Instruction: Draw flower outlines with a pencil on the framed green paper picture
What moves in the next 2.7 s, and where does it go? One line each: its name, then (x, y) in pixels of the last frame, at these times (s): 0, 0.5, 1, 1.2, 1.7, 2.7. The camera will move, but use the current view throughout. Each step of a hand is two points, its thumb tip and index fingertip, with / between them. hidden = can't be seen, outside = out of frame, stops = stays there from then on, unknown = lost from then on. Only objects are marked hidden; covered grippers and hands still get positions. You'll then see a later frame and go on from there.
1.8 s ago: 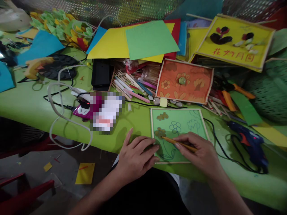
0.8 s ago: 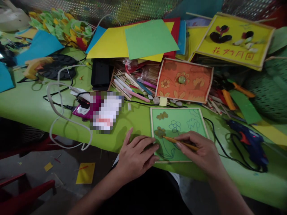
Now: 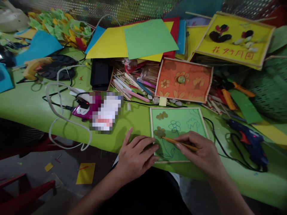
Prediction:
orange-yellow pencil: (180, 143) (180, 143) (190, 129) (202, 123) (210, 120) (175, 106)
left hand: (157, 154)/(159, 147) (156, 154)/(159, 147) (156, 151)/(158, 144) (154, 146)/(155, 133) (150, 143)/(154, 130) (142, 141)/(151, 131)
right hand: (177, 143)/(175, 143) (177, 142)/(176, 142) (196, 133)/(194, 129) (208, 127)/(206, 124) (212, 123)/(206, 117) (180, 110)/(175, 107)

